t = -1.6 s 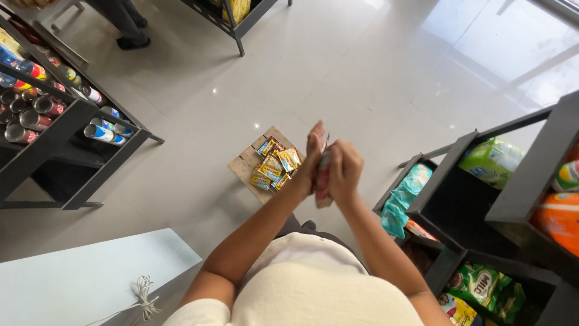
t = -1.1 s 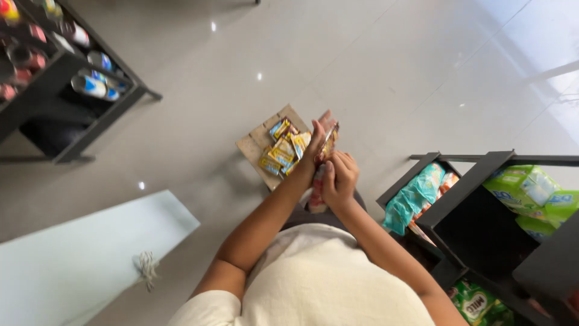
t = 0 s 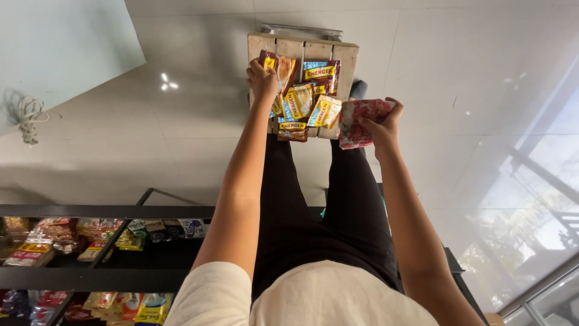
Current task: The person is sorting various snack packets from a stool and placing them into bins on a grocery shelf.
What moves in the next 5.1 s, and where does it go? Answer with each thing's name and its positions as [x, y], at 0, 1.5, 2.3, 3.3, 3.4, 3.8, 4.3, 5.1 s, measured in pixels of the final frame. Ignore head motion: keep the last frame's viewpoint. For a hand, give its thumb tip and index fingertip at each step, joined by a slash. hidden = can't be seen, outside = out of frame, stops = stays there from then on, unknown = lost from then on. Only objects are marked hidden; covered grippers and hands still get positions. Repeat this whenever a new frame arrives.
red floral cloth: [362, 122] [356, 156] [280, 309] [366, 234] [415, 243] [491, 275] [483, 223] outside
brown Energen packet: [277, 72] [265, 68] stops
brown Energen packet: [321, 75] [341, 128] [270, 242] [355, 266] [394, 282] [547, 279] [524, 272] [326, 290]
left hand: [273, 70]/[260, 61] [342, 147]/[337, 135] [272, 319]/[279, 222] outside/[361, 257] outside/[405, 271] outside outside/[550, 267] outside/[341, 279]
right hand: [356, 117]/[384, 99] [350, 148]/[366, 148] [250, 318]/[288, 291] [376, 254]/[404, 201] [436, 264]/[454, 210] [520, 279]/[535, 247] [513, 224]/[522, 169] outside

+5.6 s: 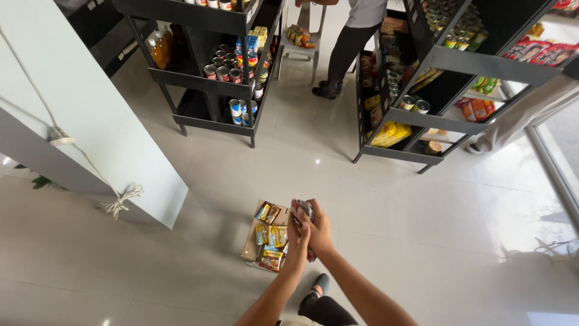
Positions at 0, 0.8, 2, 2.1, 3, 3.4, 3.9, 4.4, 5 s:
red floral cloth: [307, 222] [384, 231] [390, 225] [384, 218] [400, 236] [401, 215] [395, 214] [407, 221] [397, 233]
brown Energen packet: [297, 217] [371, 224] [374, 219] [375, 234] [378, 218] [397, 226] [389, 232] [367, 225] [382, 220]
left hand: [307, 225]/[295, 211] [390, 232]/[366, 217] [391, 211]/[366, 207] [381, 223]/[364, 218] [376, 213]/[359, 208] [420, 228]/[384, 212] [415, 238]/[373, 215] [370, 230]/[353, 219] [388, 226]/[373, 208]
right hand: [300, 211]/[299, 209] [381, 214]/[380, 215] [384, 210]/[385, 211] [378, 205]/[379, 205] [401, 218]/[397, 217] [400, 206]/[398, 201] [391, 207]/[388, 202] [397, 212]/[398, 202] [390, 226]/[387, 216]

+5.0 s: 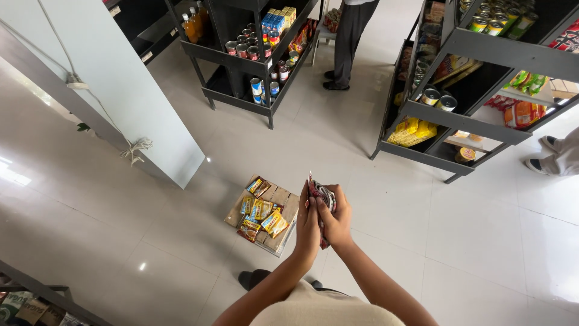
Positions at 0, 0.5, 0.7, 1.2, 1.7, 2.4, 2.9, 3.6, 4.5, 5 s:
red floral cloth: [324, 208] [325, 201] [325, 205] [298, 162] [288, 163] [290, 139] [275, 158] [300, 142] [306, 178] [287, 204]
brown Energen packet: [311, 193] [314, 190] [312, 189] [289, 150] [278, 146] [291, 147] [273, 163] [302, 151] [277, 211] [268, 219]
left hand: [312, 198]/[307, 180] [314, 191]/[308, 177] [313, 188]/[311, 178] [295, 143]/[287, 138] [285, 138]/[280, 136] [290, 134]/[286, 142] [251, 159]/[257, 159] [307, 139]/[312, 156] [280, 214]/[270, 213] [268, 224]/[267, 222]
right hand: [316, 200]/[318, 190] [319, 192]/[320, 185] [315, 190]/[317, 184] [294, 148]/[296, 146] [285, 147]/[281, 148] [275, 127]/[279, 128] [266, 145]/[260, 136] [293, 137]/[294, 135] [296, 165]/[300, 168] [279, 194]/[284, 195]

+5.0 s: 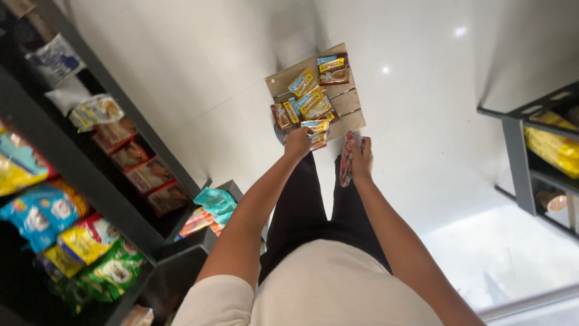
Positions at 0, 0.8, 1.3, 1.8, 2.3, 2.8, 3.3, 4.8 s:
red floral cloth: [347, 158] [333, 117] [311, 126] [327, 159] [461, 257] outside outside outside
brown Energen packet: [315, 134] [334, 67] stops
brown Energen packet: [285, 114] [285, 114] [284, 116] [319, 136] [440, 235] [466, 314] [447, 323] [398, 293]
left hand: [310, 139]/[312, 133] [279, 103]/[267, 90] [280, 117]/[276, 113] [327, 140]/[325, 132] [455, 258]/[442, 223] outside/[473, 301] outside/[472, 318] [418, 314]/[419, 268]
right hand: [349, 141]/[354, 139] [335, 99]/[340, 100] [310, 107]/[321, 105] [332, 138]/[339, 135] [470, 253]/[467, 254] outside outside outside

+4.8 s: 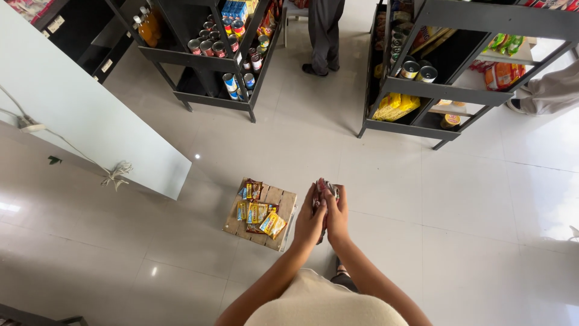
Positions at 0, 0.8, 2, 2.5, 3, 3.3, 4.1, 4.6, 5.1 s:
red floral cloth: [325, 206] [349, 213] [276, 206] [267, 209] [270, 204] [276, 210] [291, 223] [276, 210] [280, 223]
brown Energen packet: [317, 201] [337, 201] [275, 209] [241, 210] [248, 184] [242, 185] stops
left hand: [311, 188]/[306, 180] [339, 194]/[338, 194] [265, 192]/[271, 194] [243, 215]/[237, 222] [252, 195]/[249, 198] [244, 201]/[242, 204] [262, 223]/[261, 219] [268, 222]/[264, 219] [269, 219]/[264, 219]
right hand: [324, 191]/[322, 191] [344, 197]/[347, 192] [271, 190]/[274, 191] [266, 196]/[268, 198] [266, 192]/[270, 194] [267, 203]/[274, 202] [282, 214]/[288, 216] [264, 207]/[269, 205] [269, 214]/[272, 213]

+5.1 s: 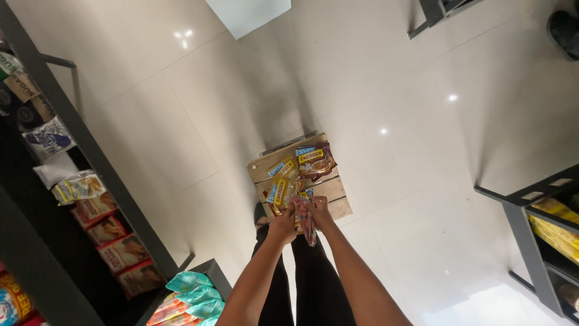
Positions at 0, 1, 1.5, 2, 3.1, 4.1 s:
red floral cloth: [305, 220] [298, 322] outside outside outside outside
brown Energen packet: [306, 195] [271, 279] outside outside outside outside
left hand: [298, 229]/[294, 214] [268, 272]/[272, 246] outside outside outside outside
right hand: [304, 201]/[308, 195] [277, 313]/[279, 262] outside/[219, 312] outside outside outside

